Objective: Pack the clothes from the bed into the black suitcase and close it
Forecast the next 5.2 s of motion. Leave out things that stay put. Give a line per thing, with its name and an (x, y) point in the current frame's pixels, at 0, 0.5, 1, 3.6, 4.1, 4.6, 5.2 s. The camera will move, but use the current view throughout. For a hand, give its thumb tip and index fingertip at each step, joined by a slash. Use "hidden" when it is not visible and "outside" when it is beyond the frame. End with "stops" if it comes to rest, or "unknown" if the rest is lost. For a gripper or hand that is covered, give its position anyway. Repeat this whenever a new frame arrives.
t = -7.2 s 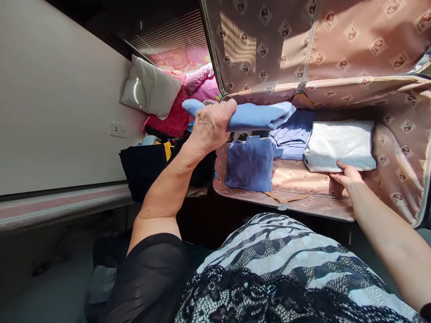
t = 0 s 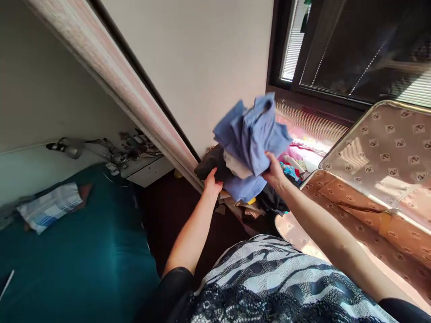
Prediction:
periwinkle elastic-waist pants: (253, 133) (276, 174) hidden (279, 178) stops
folded light grey garment: (236, 165) (264, 199) hidden (269, 203) stops
folded dark grey garment: (211, 163) (219, 159) (220, 159) (308, 226) (306, 226) (310, 225) (310, 229)
left hand: (219, 168)/(218, 165) (217, 169)/(215, 166) (218, 168)/(218, 164) (289, 231)/(290, 226) (288, 245)/(292, 235) (299, 250)/(303, 245) (320, 277)/(326, 277)
right hand: (270, 145)/(268, 148) (285, 184)/(288, 184) unknown

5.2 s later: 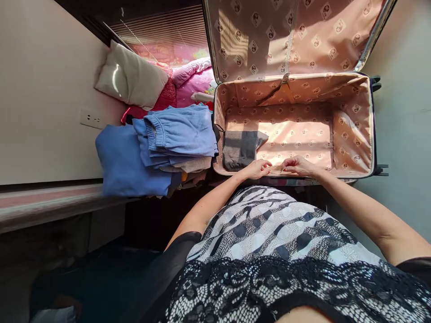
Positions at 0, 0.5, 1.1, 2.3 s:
left hand: (267, 172)/(271, 168) (267, 179)/(273, 176) (271, 177)/(274, 177) (230, 164)/(232, 162)
right hand: (280, 172)/(282, 172) (285, 179)/(280, 181) (282, 179)/(280, 181) (244, 156)/(244, 153)

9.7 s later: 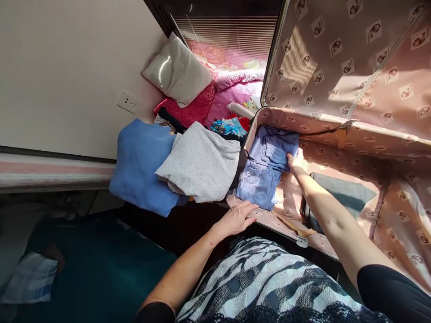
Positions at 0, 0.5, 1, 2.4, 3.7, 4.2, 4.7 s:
folded light grey garment: (202, 163) (202, 163) (202, 163) (273, 188) (322, 159) stops
folded dark grey garment: (340, 201) (340, 201) (340, 201) (340, 201) (340, 201) (351, 212) (360, 216)
left hand: (255, 220)/(260, 210) (252, 220)/(257, 209) (191, 173)/(176, 157) (224, 191)/(226, 168) (311, 175)/(309, 159) unknown
right hand: (287, 154)/(293, 149) (276, 156)/(284, 144) (264, 151)/(268, 140) unknown

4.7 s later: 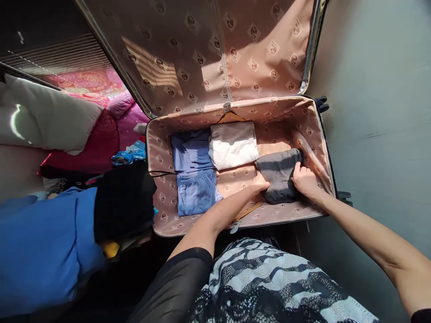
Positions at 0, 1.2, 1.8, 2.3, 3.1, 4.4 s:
folded dark grey garment: (279, 175) (242, 224) stops
folded black garment: (124, 201) (124, 201) (124, 201) (124, 201) (115, 202) hidden
left hand: (270, 184)/(266, 176) (90, 254)/(53, 248) (34, 302)/(28, 265) (10, 302)/(18, 269) (32, 308)/(29, 267) (127, 219)/(127, 221)
right hand: (292, 178)/(296, 161) (225, 177)/(227, 168) (167, 205)/(171, 188) (186, 190)/(196, 176) (132, 226)/(127, 198) unknown

